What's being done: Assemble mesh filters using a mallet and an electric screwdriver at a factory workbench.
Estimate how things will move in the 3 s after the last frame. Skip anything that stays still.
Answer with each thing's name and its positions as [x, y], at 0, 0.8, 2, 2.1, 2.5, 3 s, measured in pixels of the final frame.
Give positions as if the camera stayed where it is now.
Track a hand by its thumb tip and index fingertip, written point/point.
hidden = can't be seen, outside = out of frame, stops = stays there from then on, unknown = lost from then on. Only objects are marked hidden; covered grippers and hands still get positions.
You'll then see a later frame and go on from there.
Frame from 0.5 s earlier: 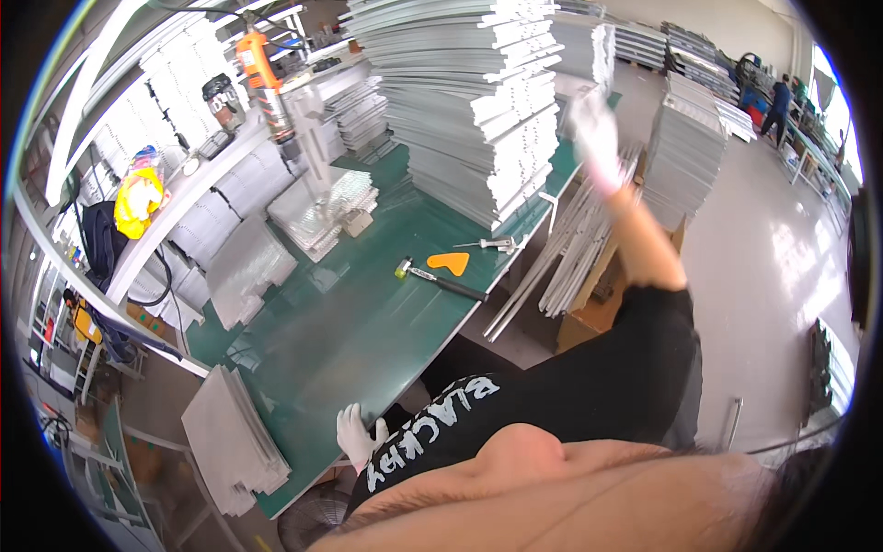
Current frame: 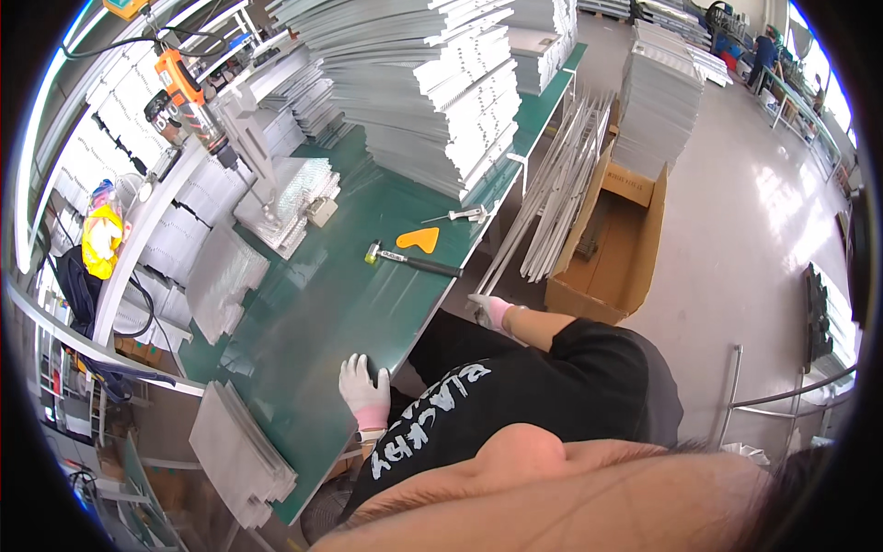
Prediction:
long thin metal frame strips: [526, 218] [524, 198] [525, 192] [525, 192] hidden hidden
notched metal mesh sheet: [232, 454] [232, 454] [232, 454] [226, 452] [250, 370] [326, 360]
left hand: [383, 373]/[363, 359] [384, 376]/[363, 362] [251, 498]/[235, 507] [237, 499]/[224, 507] [313, 456]/[271, 448] [340, 395]/[314, 383]
right hand: [471, 301]/[466, 304] [481, 271]/[480, 281] [475, 350]/[470, 332] [474, 357]/[467, 347] [286, 254]/[284, 248] [209, 248]/[196, 233]

